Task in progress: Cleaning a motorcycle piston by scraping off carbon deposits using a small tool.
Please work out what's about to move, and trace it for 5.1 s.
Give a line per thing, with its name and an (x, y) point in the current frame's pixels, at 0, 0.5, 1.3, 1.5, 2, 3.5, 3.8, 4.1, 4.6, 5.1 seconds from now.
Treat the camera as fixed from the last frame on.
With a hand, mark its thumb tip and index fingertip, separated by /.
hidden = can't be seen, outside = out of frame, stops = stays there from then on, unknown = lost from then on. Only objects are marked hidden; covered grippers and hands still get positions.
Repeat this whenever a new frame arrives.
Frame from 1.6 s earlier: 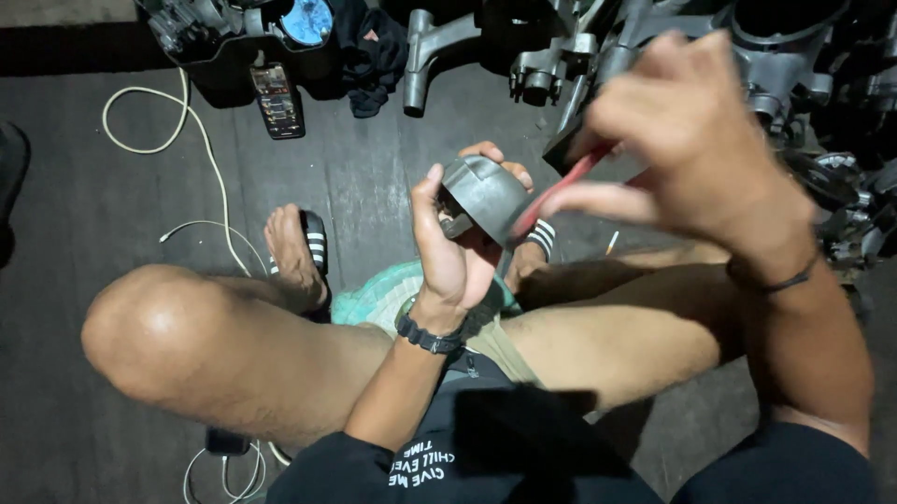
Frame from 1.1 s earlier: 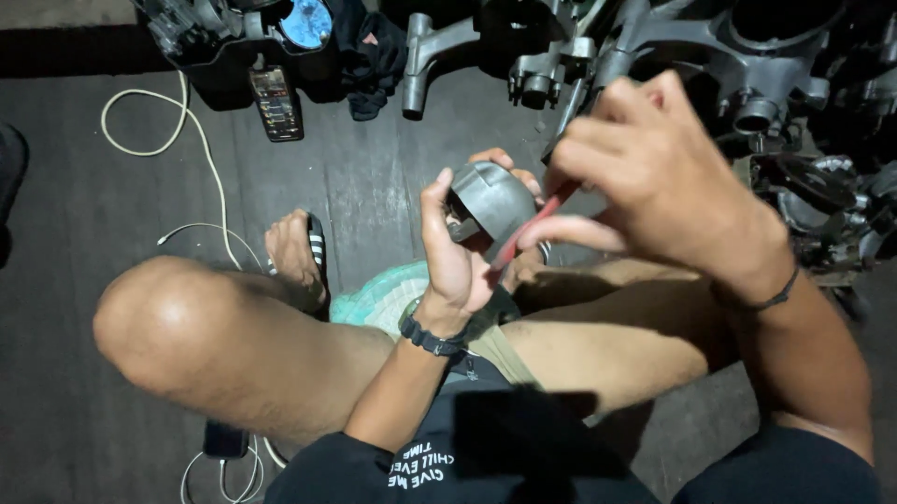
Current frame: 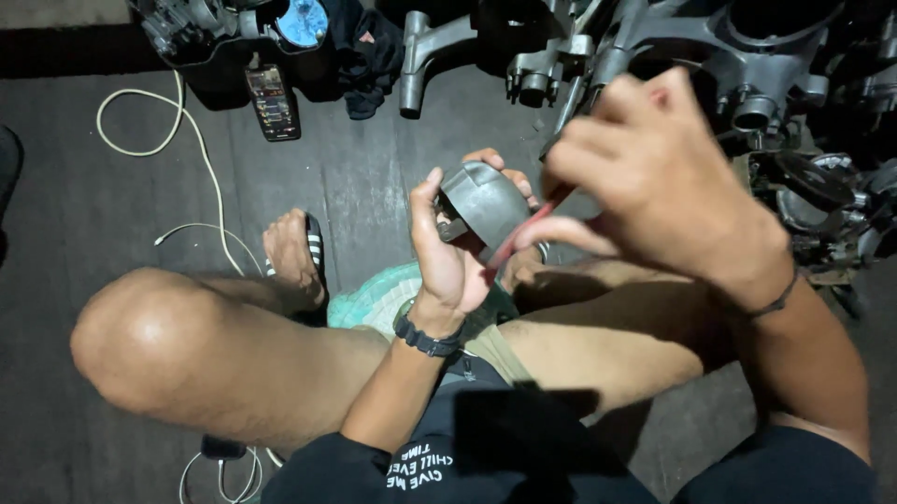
small red-handled brush: (545, 211) (576, 174) (561, 199) (549, 219) (573, 194) (569, 194) (573, 195) (547, 216) (577, 187) (572, 188)
right hand: (514, 244)/(570, 176) (554, 197)/(610, 152) (532, 238)/(582, 176) (515, 247)/(559, 196) (543, 229)/(596, 174) (537, 235)/(589, 173) (532, 228)/(587, 174) (518, 243)/(565, 188) (544, 215)/(601, 167) (541, 219)/(591, 166)

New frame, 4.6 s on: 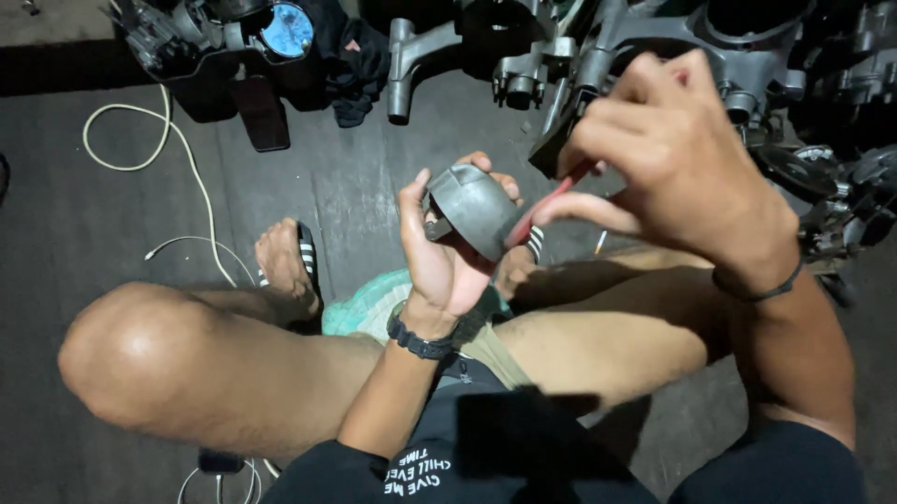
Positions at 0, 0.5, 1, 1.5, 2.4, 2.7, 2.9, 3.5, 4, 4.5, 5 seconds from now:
gray metal piston: (471, 209) (467, 208) (470, 210) (479, 210) (498, 222) stops
small red-handled brush: (562, 189) (557, 190) (546, 211) (541, 213) (566, 178) (563, 173) (546, 199) (575, 154) (548, 182) (570, 160) (554, 182)
left hand: (418, 174)/(479, 160) (423, 172)/(477, 164) (429, 173)/(481, 164) (428, 182)/(488, 166) (465, 216)/(515, 182) (461, 203)/(512, 176) (468, 211)/(516, 183) (451, 183)/(512, 171) (462, 193)/(516, 179) (464, 198)/(512, 173) (453, 192)/(516, 180)
right hand: (531, 218)/(585, 170) (528, 222)/(576, 168) (513, 241)/(565, 186) (512, 240)/(563, 185) (525, 216)/(582, 173) (525, 206)/(577, 159) (516, 218)/(566, 180) (555, 160)/(606, 140) (518, 193)/(562, 164) (551, 168)/(586, 154) (532, 192)/(570, 169)

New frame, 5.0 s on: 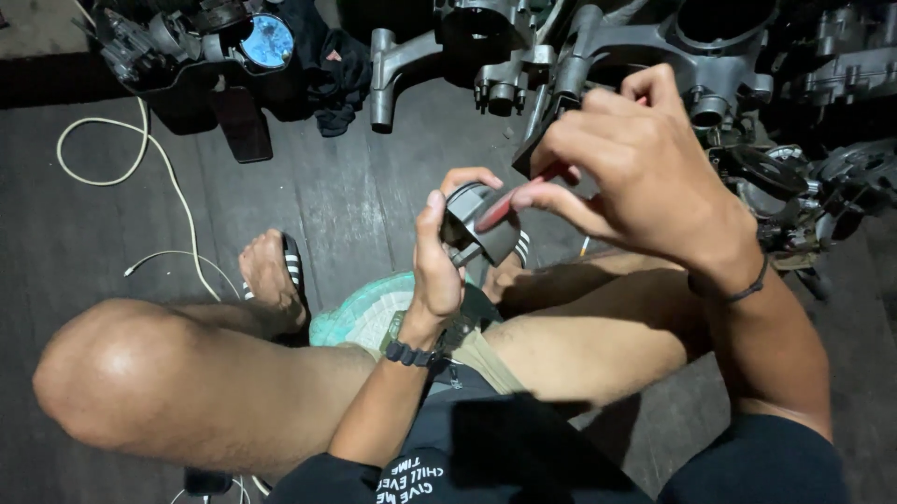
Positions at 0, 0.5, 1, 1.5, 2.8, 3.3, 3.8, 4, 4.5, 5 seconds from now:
gray metal piston: (481, 224) (479, 224) (484, 226) (485, 226) (477, 224) (462, 213) (461, 203) (465, 210) (461, 212) (489, 218)
small red-handled brush: (533, 185) (546, 166) (521, 205) (541, 176) (536, 184) (505, 190) (516, 134) (513, 180) (507, 187) (543, 166)
left hand: (433, 197)/(496, 184) (434, 198)/(493, 185) (444, 197)/(502, 191) (446, 196)/(499, 187) (441, 206)/(497, 186) (423, 201)/(475, 171) (409, 188)/(465, 158) (419, 195)/(479, 168) (417, 193)/(477, 172) (446, 191)/(502, 178)
right hand: (511, 196)/(548, 171) (538, 175)/(563, 159) (501, 222)/(532, 192) (527, 189)/(553, 172) (504, 232)/(554, 177) (476, 225)/(527, 174) (494, 178)/(541, 135) (492, 219)/(540, 171) (493, 225)/(536, 172) (526, 192)/(551, 173)

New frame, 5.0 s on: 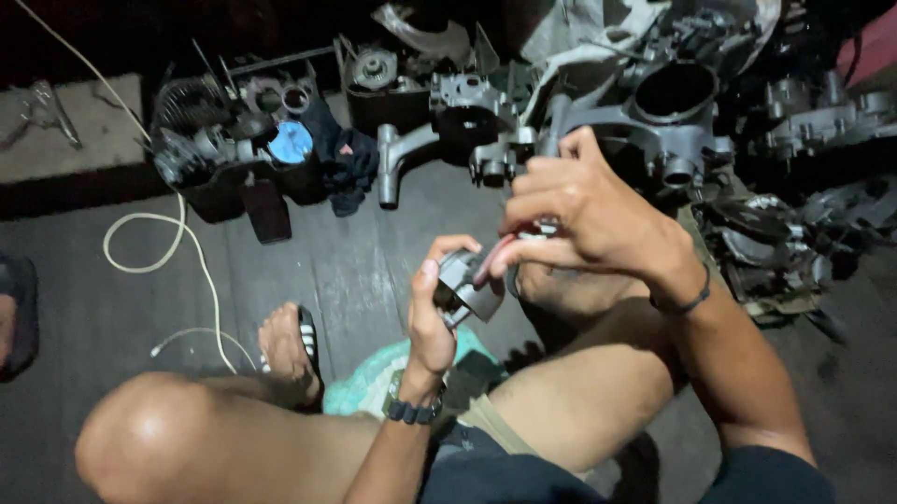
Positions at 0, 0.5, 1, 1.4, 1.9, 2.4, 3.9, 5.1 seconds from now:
small red-handled brush: (509, 239) (501, 273) (502, 250) (500, 263) (499, 270) (516, 249) (506, 270) (502, 274)
right hand: (496, 262)/(517, 245) (485, 313)/(526, 272) (486, 270)/(516, 247) (479, 292)/(515, 264) (479, 298)/(507, 269) (498, 281)/(531, 244) (485, 312)/(512, 270) (477, 314)/(512, 273)

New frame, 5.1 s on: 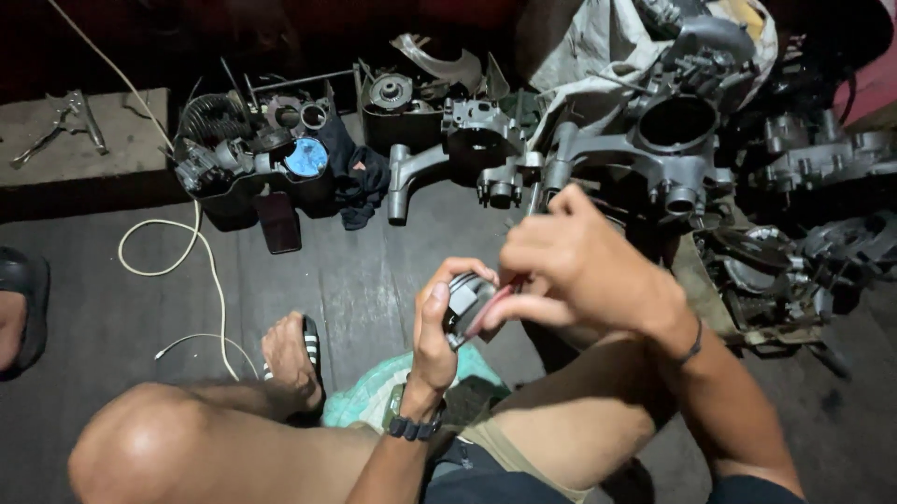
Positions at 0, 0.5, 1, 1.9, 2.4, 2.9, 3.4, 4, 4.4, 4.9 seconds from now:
small red-handled brush: (512, 287) (522, 269) (521, 265) (513, 282) (524, 257) (500, 299) (501, 305) (504, 302) (522, 269) (518, 267)
right hand: (486, 326)/(522, 286) (503, 298)/(537, 270) (502, 291)/(537, 266) (492, 321)/(526, 279) (510, 283)/(541, 255) (478, 345)/(509, 297) (480, 343)/(512, 298) (481, 335)/(518, 296) (500, 295)/(537, 265) (497, 301)/(532, 264)

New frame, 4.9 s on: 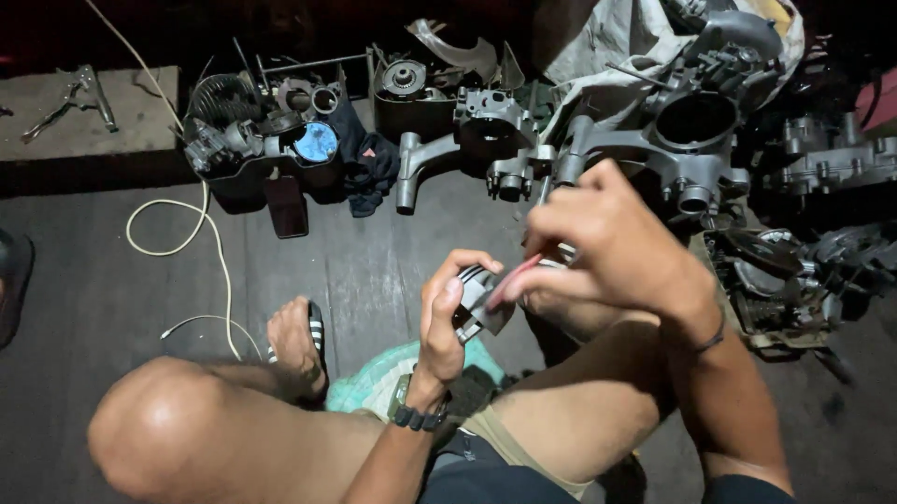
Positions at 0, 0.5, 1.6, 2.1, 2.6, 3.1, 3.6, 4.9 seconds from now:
small red-handled brush: (533, 262) (519, 284) (511, 305) (533, 275) (543, 259) (527, 272) (522, 292) (542, 282)
right hand: (510, 294)/(547, 259) (494, 330)/(528, 283) (488, 346)/(523, 304) (509, 320)/(546, 276) (522, 289)/(557, 256) (504, 317)/(542, 271) (496, 339)/(536, 292) (514, 328)/(553, 287)

